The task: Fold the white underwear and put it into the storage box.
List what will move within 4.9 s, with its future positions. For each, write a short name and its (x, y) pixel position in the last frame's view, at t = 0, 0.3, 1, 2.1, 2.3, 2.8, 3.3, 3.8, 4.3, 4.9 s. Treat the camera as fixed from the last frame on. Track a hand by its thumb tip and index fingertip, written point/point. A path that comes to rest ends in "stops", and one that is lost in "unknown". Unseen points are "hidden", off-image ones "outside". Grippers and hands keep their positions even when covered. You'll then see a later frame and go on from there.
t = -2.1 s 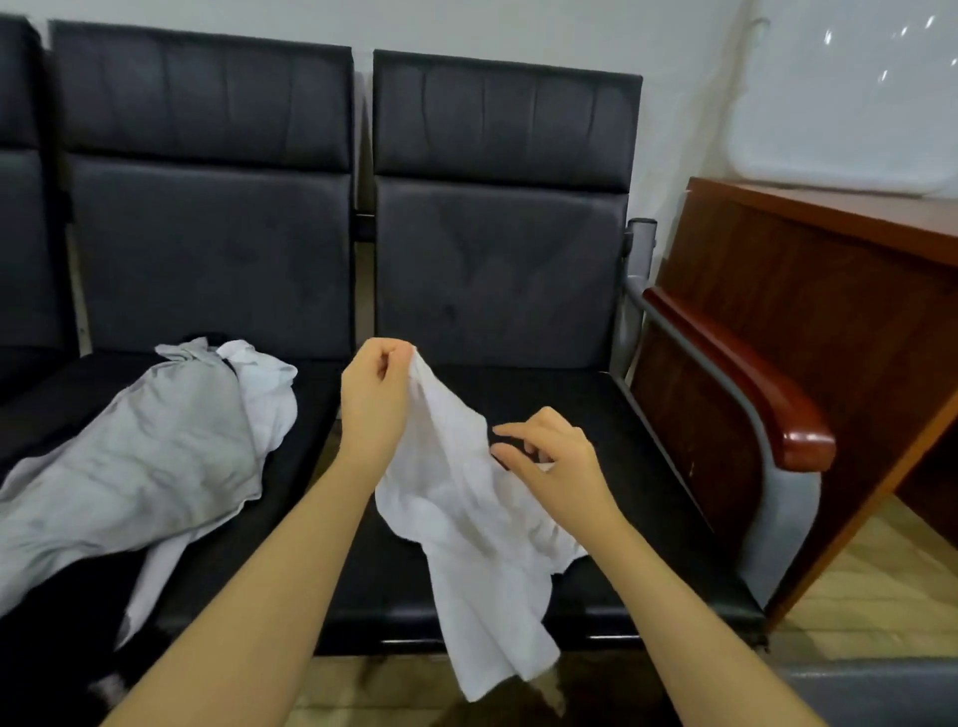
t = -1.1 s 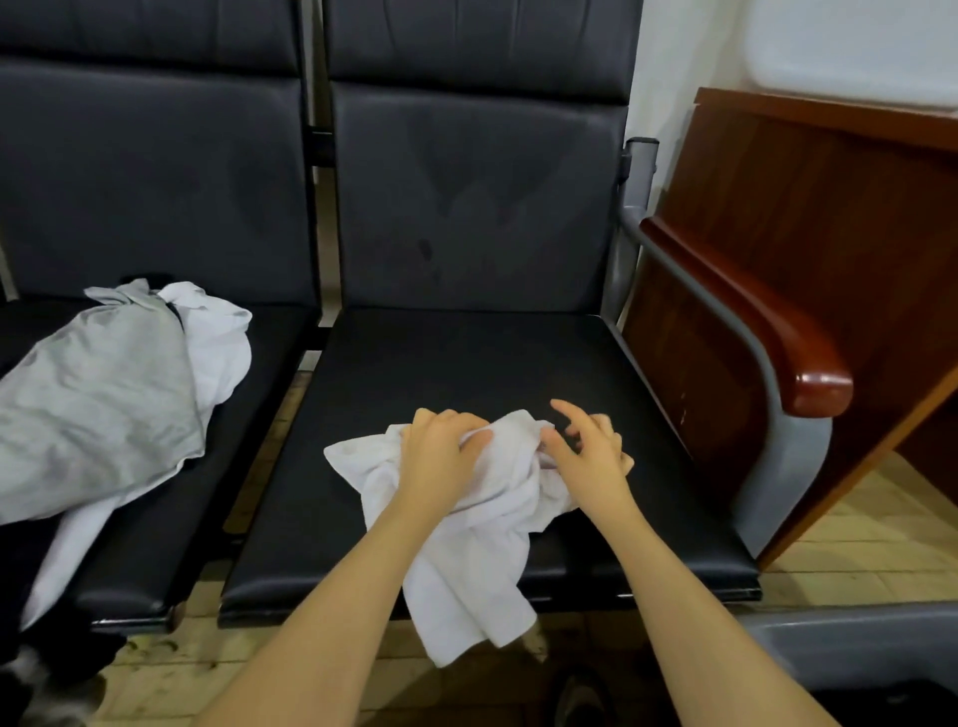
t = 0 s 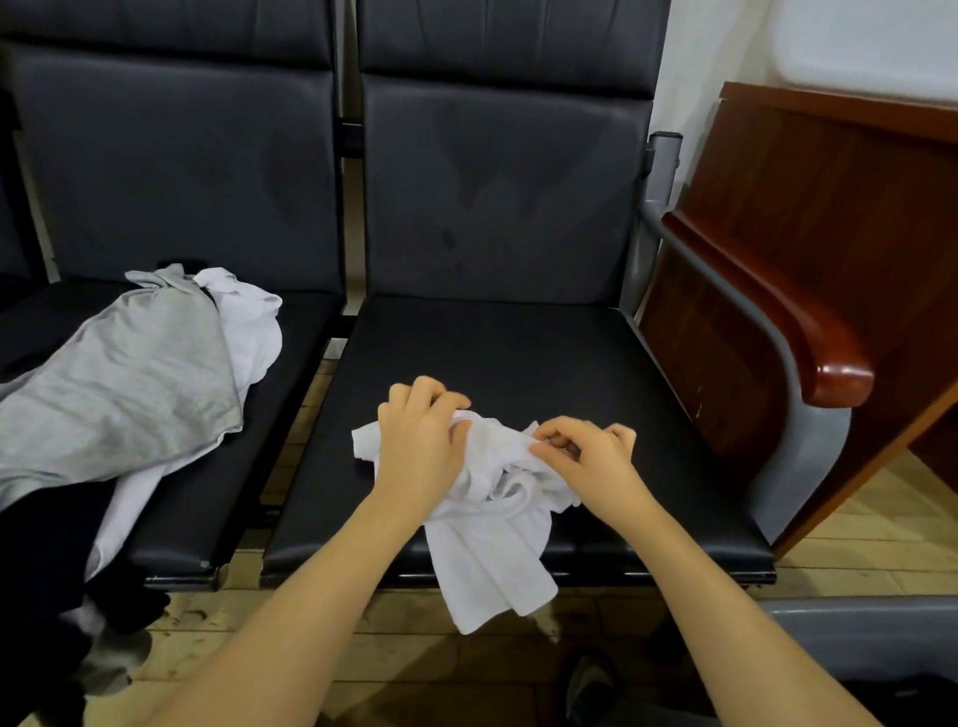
white undershirt: (482, 502) (487, 517) (490, 501) (462, 498) (470, 503) (486, 475) (570, 396) (635, 440) (557, 464) (587, 523)
left hand: (462, 422)/(468, 416) (526, 465)/(516, 465) (482, 425)/(490, 421) (354, 494)/(349, 486) (337, 464)/(328, 466) (336, 228)/(344, 234) outside outside (326, 191)/(281, 185) (377, 263)/(330, 267)
right hand: (533, 441)/(529, 445) (549, 463)/(539, 453) (548, 427)/(530, 421) (542, 442)/(527, 435) (559, 448)/(543, 454) (635, 273)/(630, 278) outside outside (887, 188)/(872, 205) (828, 266)/(814, 277)

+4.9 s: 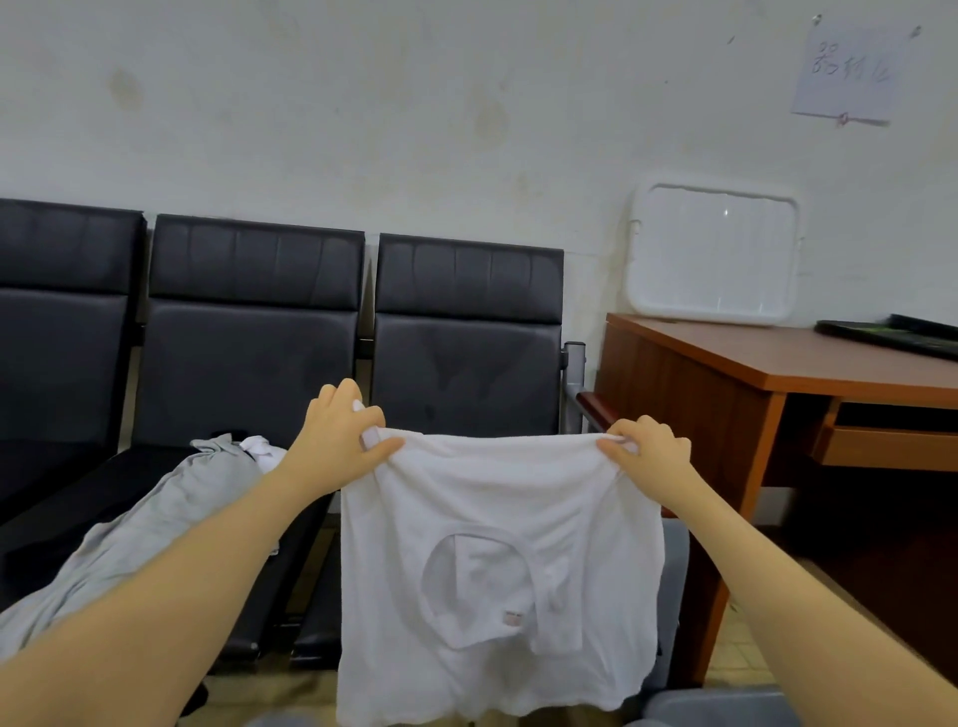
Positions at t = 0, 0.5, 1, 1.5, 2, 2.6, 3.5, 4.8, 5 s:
white undershirt: (501, 570) (487, 600) (473, 627) (468, 625) (474, 623) (482, 630) (484, 618) (467, 611) (472, 567)
left hand: (399, 436)/(375, 438) (362, 458)/(326, 471) (380, 516)/(359, 498) (381, 533)/(371, 518) (508, 560)/(507, 535) (536, 550)/(519, 545) (542, 539)/(543, 540) (405, 500)/(408, 506) (410, 461)/(414, 464)
right hand: (603, 433)/(605, 437) (597, 464)/(601, 456) (555, 496)/(555, 498) (524, 520)/(527, 520) (561, 534)/(563, 523) (565, 528)/(555, 523) (570, 522)/(556, 517) (518, 497)/(513, 497) (520, 454)/(515, 457)

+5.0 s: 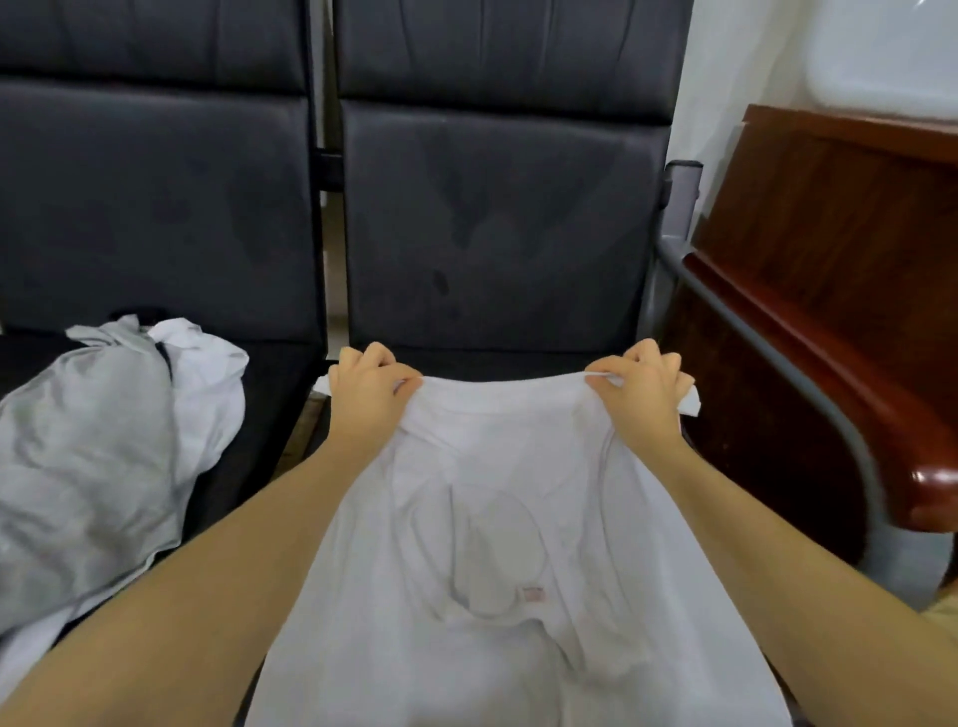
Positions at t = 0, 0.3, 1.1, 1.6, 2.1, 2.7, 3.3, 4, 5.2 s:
white undershirt: (512, 555) (511, 480) (527, 629) (523, 590) (492, 582) (479, 581) (464, 633) (566, 647) (557, 622)
left hand: (407, 374)/(414, 379) (405, 297)/(411, 300) (370, 580)/(356, 598) (472, 616)/(464, 544) (397, 529)/(379, 481) (328, 537)/(308, 485) (384, 519)/(391, 473) (632, 551)/(625, 504) (531, 556)/(535, 508)
right hand: (597, 368)/(587, 371) (618, 303)/(611, 298) (683, 605)/(673, 610) (607, 596)/(614, 535) (562, 550)/(566, 505) (491, 560)/(484, 506) (459, 576)/(452, 536) (666, 548)/(654, 535) (586, 544)/(585, 507)

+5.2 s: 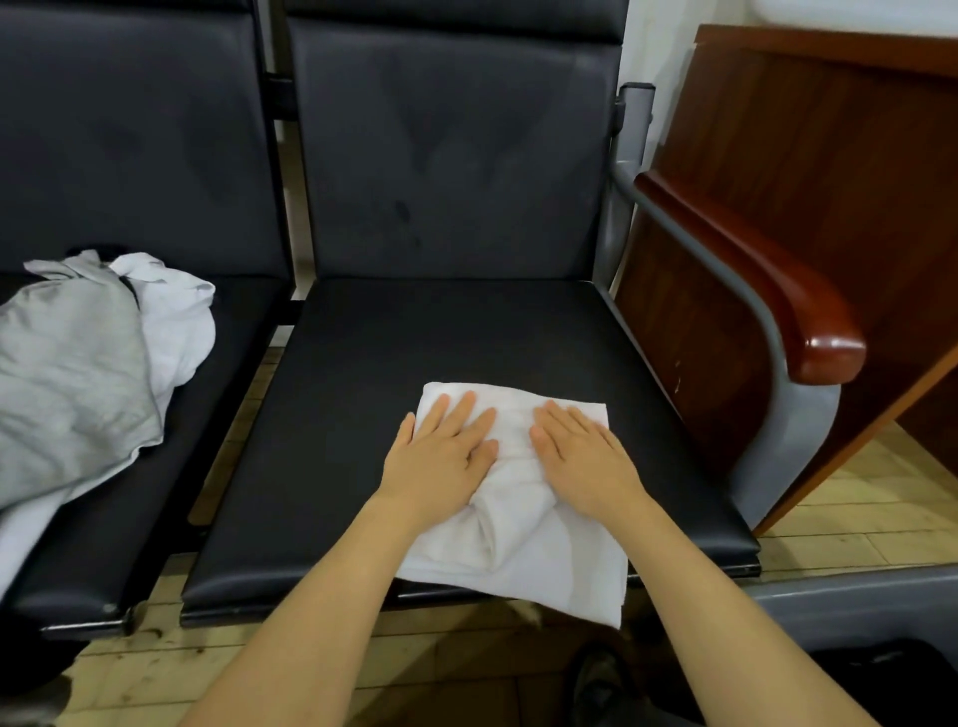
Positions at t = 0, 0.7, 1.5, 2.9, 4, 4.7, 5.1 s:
white undershirt: (512, 495) (483, 467) (492, 479) (494, 494) (500, 479) (546, 522) outside
left hand: (487, 439)/(491, 402) (434, 479)/(435, 428) (473, 538)/(477, 496) (436, 530)/(434, 514) (425, 430)/(414, 381) (474, 432)/(482, 388) (924, 526)/(899, 432)
right hand: (536, 427)/(538, 402) (465, 441)/(464, 413) (528, 467)/(522, 460) (589, 497)/(577, 496) (576, 441)/(575, 411) (612, 441)/(588, 400) outside

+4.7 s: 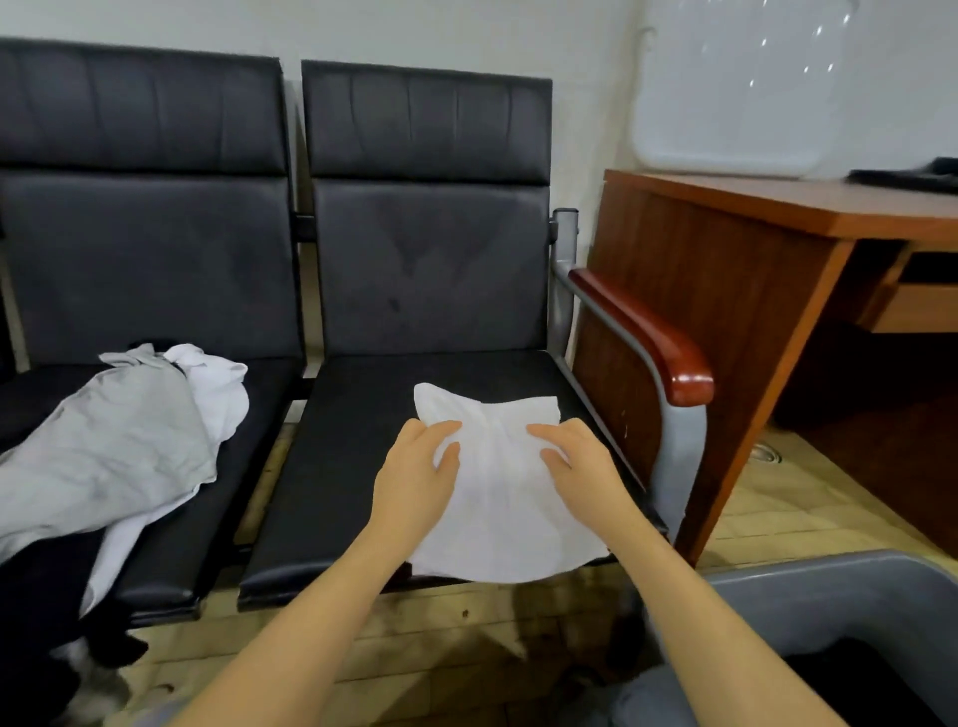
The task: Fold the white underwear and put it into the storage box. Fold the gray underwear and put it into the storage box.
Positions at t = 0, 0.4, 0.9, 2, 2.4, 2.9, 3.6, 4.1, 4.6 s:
white undershirt: (497, 487) (757, 521) (883, 686) outside outside outside hidden hidden hidden
gray undershirt: (112, 450) (112, 450) (112, 450) (112, 450) (112, 450) (112, 450) (112, 450) (63, 461) (84, 443)
left hand: (451, 440)/(456, 413) (682, 450)/(675, 407) (803, 634)/(796, 607) outside/(719, 701) (790, 665)/(786, 635) (632, 486)/(637, 442) (65, 490)/(67, 485) (47, 519)/(36, 491) (42, 497)/(53, 486)
right hand: (544, 444)/(528, 420) (777, 469)/(765, 411) (915, 657)/(885, 600) (757, 716)/(744, 692) (811, 679)/(806, 645) (685, 507)/(678, 483) (174, 439)/(174, 436) (105, 487)/(103, 498) (191, 402)/(177, 415)

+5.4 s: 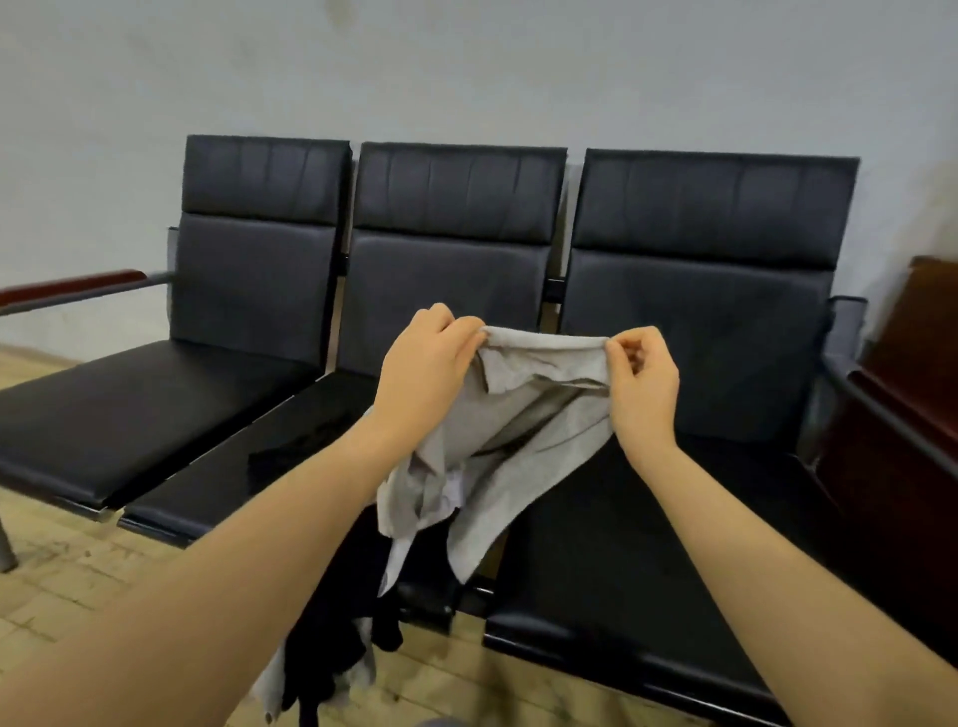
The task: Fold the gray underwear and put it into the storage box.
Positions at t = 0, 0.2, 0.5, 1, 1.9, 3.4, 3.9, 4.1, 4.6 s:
gray undershirt: (501, 427) (628, 485) (717, 604) (672, 596) (677, 592) (731, 627) (693, 630) (682, 620) (683, 568)
left hand: (479, 331)/(477, 331) (610, 376)/(599, 363) (679, 503)/(676, 494) (637, 537)/(634, 530) (631, 519)/(634, 511) (701, 544)/(704, 560) (632, 620)/(624, 579) (629, 599)/(615, 556) (617, 523)/(612, 491)
right hand: (615, 342)/(610, 350) (739, 382)/(731, 389) (812, 520)/(808, 529) (675, 580)/(665, 565) (699, 559)/(686, 549) (804, 547)/(800, 550) (785, 599)/(782, 598) (719, 635)/(715, 592) (698, 545)/(714, 526)

